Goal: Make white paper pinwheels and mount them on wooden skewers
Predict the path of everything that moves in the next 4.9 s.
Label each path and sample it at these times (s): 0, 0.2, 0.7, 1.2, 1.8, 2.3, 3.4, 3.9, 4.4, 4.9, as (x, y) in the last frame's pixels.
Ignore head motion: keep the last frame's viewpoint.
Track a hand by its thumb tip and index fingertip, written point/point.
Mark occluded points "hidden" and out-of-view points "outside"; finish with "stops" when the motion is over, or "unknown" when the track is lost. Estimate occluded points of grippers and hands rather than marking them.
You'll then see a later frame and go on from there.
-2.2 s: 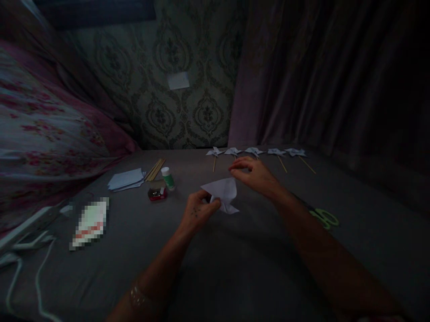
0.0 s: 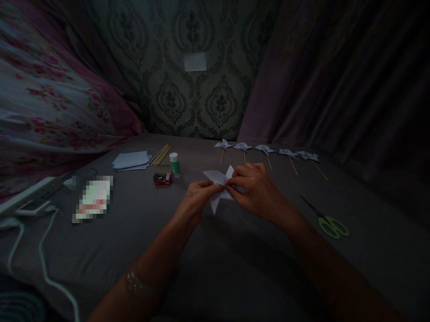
white paper pinwheel: (220, 186) (220, 186) (221, 186) (221, 185) (222, 183) (222, 180) (224, 180) (228, 178) (226, 180) (224, 184)
left hand: (225, 187)/(222, 188) (224, 187)/(223, 188) (225, 186)/(224, 187) (225, 186)/(223, 187) (221, 183)/(221, 183) (222, 181)/(221, 182) (223, 181)/(223, 181) (202, 160)/(217, 176) (225, 182)/(223, 182) (225, 186)/(224, 185)
right hand: (227, 187)/(226, 190) (227, 187)/(226, 190) (233, 189)/(226, 189) (232, 190)/(226, 191) (249, 161)/(246, 153) (225, 181)/(225, 182) (226, 179)/(226, 181) (229, 178)/(231, 178) (228, 179)/(230, 179) (224, 184)/(225, 182)

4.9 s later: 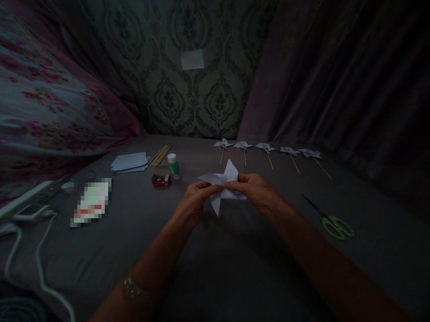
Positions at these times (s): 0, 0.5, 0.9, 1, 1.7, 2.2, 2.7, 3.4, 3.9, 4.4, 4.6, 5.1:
white paper pinwheel: (223, 185) (222, 186) (203, 183) (178, 178) (124, 173) (121, 176) (121, 176) (123, 177) (126, 176) (130, 175) stops
small metal thumbtack: hidden hidden hidden hidden hidden hidden hidden hidden (186, 195) (207, 203) (207, 203) (206, 199)
left hand: (224, 187)/(223, 186) (221, 188)/(221, 187) (199, 184)/(198, 183) (173, 180)/(172, 177) (124, 177)/(125, 173) (119, 178)/(122, 177) (120, 179)/(123, 177) (120, 179)/(122, 176) (124, 178)/(125, 174) (130, 177)/(129, 174) stops
right hand: (223, 185)/(224, 183) (224, 176)/(226, 184) (233, 170)/(230, 181) (227, 179)/(227, 187) (172, 189)/(169, 191) (157, 181)/(156, 182) (155, 184)/(157, 184) (157, 179)/(158, 180) (186, 197)/(186, 200) (214, 197)/(211, 195) (213, 203)/(210, 203) (211, 203)/(206, 200)

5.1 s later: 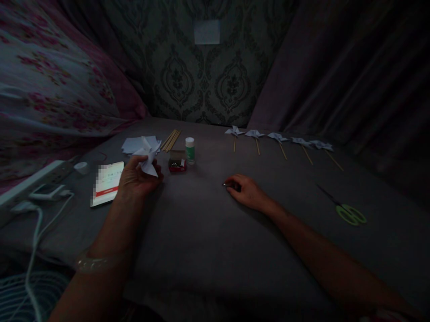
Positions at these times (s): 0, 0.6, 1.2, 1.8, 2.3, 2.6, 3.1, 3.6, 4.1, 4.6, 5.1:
white paper pinwheel: (149, 156) (150, 155) (168, 157) (223, 163) (224, 168) (223, 169) stops
small metal thumbtack: (224, 184) (225, 182) (229, 177) (237, 170) (226, 174) (226, 174) (226, 175) (227, 175) hidden hidden hidden
left hand: (149, 159)/(149, 155) (150, 157)/(149, 155) (167, 159)/(165, 157) (222, 166)/(218, 172) (225, 174)/(224, 172) (226, 175)/(225, 173) (225, 176)/(225, 176) (226, 177)/(226, 177) (227, 179)/(226, 172) stops
right hand: (229, 189)/(224, 185) (228, 185)/(222, 183) (229, 186)/(226, 186) (240, 170)/(238, 170) (228, 174)/(228, 175) (228, 174)/(227, 176) (227, 175)/(227, 177) stops

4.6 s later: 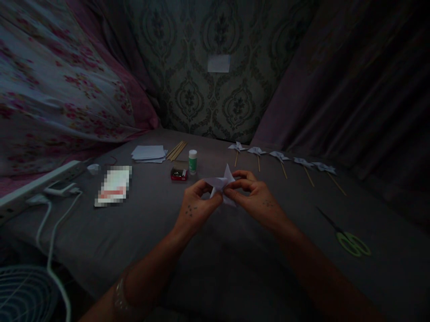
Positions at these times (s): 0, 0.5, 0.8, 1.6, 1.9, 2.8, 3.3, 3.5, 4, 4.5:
white paper pinwheel: (222, 186) (221, 185) (221, 185) (222, 185) (222, 186) (224, 187) (226, 187) (226, 187) (227, 190) (229, 194)
left hand: (223, 193)/(225, 184) (224, 193)/(225, 184) (224, 192)/(225, 184) (225, 193)/(225, 185) (225, 193)/(226, 185) (225, 191)/(223, 183) (225, 191)/(221, 184) (225, 191)/(221, 184) (229, 194)/(225, 188) (231, 196)/(226, 192)
right hand: (224, 191)/(224, 190) (223, 190)/(224, 191) (223, 190)/(223, 190) (223, 190)/(223, 191) (223, 190)/(223, 191) (223, 189)/(226, 178) (224, 189)/(224, 183) (224, 189)/(223, 184) (224, 192)/(224, 188) (226, 195)/(226, 192)

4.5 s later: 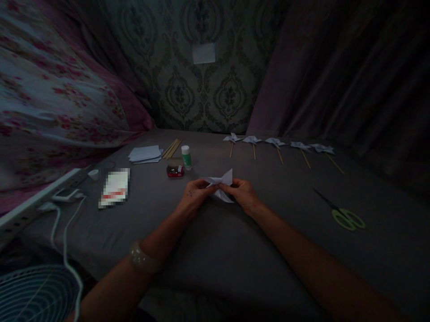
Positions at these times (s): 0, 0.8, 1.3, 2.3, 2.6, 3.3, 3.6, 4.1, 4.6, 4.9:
white paper pinwheel: (221, 184) (221, 186) (220, 186) (221, 185) (221, 186) (230, 168) (230, 169) (236, 198) (239, 199) (240, 194)
left hand: (222, 186)/(219, 183) (222, 187)/(219, 185) (221, 188)/(218, 186) (221, 188)/(217, 186) (221, 187)/(218, 186) (230, 169)/(225, 168) (229, 173)/(225, 170) (232, 196)/(232, 192) (229, 198)/(234, 193) (229, 192)/(237, 190)
right hand: (218, 185)/(219, 183) (218, 186)/(219, 185) (218, 186)/(220, 187) (217, 187)/(220, 186) (216, 187)/(220, 185) (235, 167)/(235, 168) (231, 171)/(232, 169) (240, 194)/(240, 190) (249, 194)/(242, 193) (251, 191)/(245, 184)

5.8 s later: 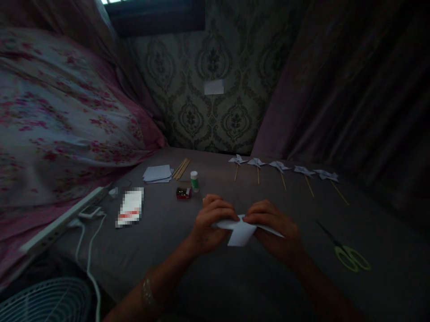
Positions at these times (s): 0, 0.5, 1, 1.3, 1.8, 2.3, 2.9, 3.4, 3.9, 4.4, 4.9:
white paper pinwheel: (242, 226) (232, 209) (242, 206) stops
wooden skewer: hidden hidden hidden hidden hidden hidden hidden hidden (185, 166) (183, 157) (189, 148)
left hand: (239, 223)/(238, 222) (232, 212)/(229, 212) (192, 186)/(195, 196) (158, 178)/(162, 184) (167, 175)/(167, 175) (175, 177)/(178, 174) (180, 172)/(182, 174) (180, 174)/(182, 174) (183, 174)/(182, 172) (180, 166)/(179, 167) (191, 160)/(191, 157)
right hand: (248, 225)/(242, 222) (231, 214)/(231, 211) (239, 209)/(242, 216) (243, 209)/(249, 215) (243, 209)/(246, 210) (241, 211)/(246, 216) (241, 210)/(244, 214) (242, 211)/(246, 216) (241, 210)/(243, 214) (241, 210)/(241, 212) (242, 209)/(241, 209)

